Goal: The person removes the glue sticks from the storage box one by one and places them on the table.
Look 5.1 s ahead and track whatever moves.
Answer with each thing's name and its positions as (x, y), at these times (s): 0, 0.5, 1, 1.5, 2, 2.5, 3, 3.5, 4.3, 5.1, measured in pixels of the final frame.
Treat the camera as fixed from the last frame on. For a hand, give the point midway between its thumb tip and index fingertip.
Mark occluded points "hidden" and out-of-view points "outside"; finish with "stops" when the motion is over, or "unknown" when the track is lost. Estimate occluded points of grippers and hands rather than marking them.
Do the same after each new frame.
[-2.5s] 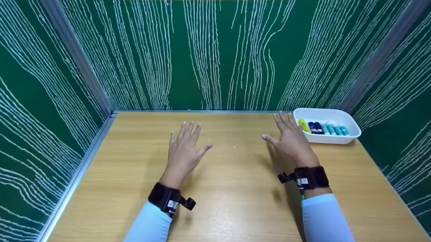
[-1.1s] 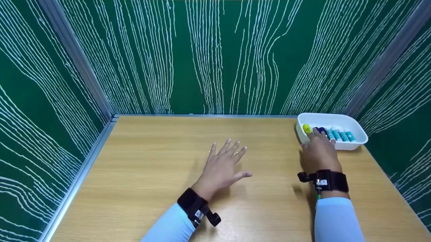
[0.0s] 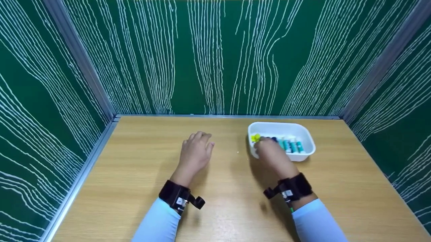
white plastic storage box: (281, 141) (253, 147) (234, 152) (233, 151) (230, 152) stops
teal glue stick with white cap: (281, 145) (281, 145) (281, 145) (281, 145) (281, 145) (281, 145) (229, 153) (230, 153) (227, 153) (242, 143)
left hand: (221, 137) (213, 137) (209, 138) (211, 137) (208, 138) (208, 136) (206, 140) stops
right hand: (266, 151) (234, 157) (214, 163) (223, 157) (248, 142) (241, 147) (235, 152) (235, 154) (232, 153) (247, 139)

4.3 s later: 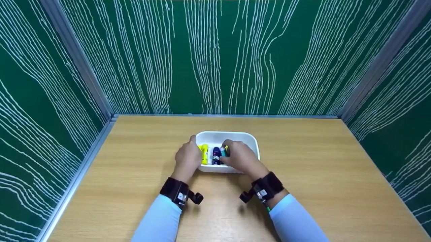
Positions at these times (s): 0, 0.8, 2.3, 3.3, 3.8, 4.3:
teal glue stick with white cap: (224, 153) (240, 142) (267, 149) (259, 157) stops
right hand: (229, 152) (244, 138) (274, 141) (264, 152) stops

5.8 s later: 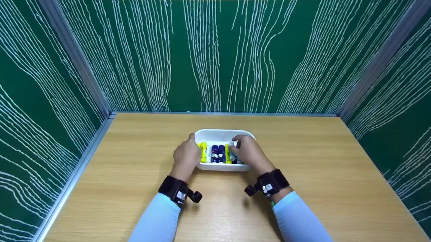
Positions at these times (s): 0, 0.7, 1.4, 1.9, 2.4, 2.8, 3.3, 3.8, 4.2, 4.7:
teal glue stick with white cap: (232, 151) (232, 149) (233, 149) (236, 149) (238, 148) (243, 146) (251, 143) (261, 142) (265, 146) (262, 152)
right hand: (238, 143) (237, 145) (239, 149) (241, 148) (244, 145) (249, 141) (257, 136) (267, 135) (271, 138) (268, 145)

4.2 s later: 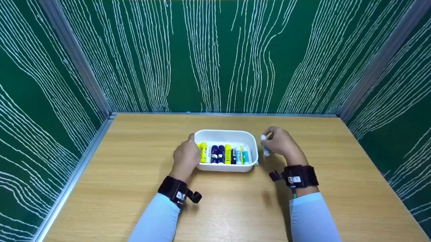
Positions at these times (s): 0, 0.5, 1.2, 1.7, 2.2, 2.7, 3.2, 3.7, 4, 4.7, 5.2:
teal glue stick with white cap: (265, 146) (262, 152) (260, 156) (260, 156) (260, 156) (261, 156) (261, 156) (261, 156) (261, 156) (265, 158) (265, 158)
right hand: (271, 138) (268, 146) (266, 149) (267, 149) (266, 148) (266, 148) (266, 149) (267, 148) (268, 147) (256, 137) (245, 144)

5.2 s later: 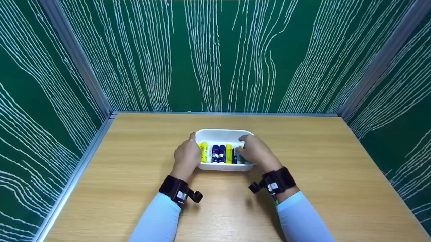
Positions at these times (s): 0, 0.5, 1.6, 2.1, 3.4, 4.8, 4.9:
teal glue stick with white cap: (239, 156) (239, 152) (238, 151) (238, 152) (265, 142) (266, 155) (266, 155)
right hand: (246, 143) (244, 149) (242, 151) (243, 149) (271, 134) (272, 149) (272, 149)

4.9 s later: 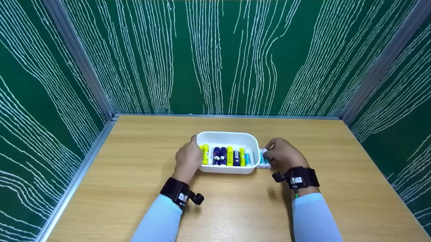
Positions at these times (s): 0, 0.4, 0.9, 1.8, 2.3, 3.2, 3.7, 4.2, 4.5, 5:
right hand: (273, 152) (273, 151) (274, 141) (254, 145) (252, 148) (252, 151) (251, 154) stops

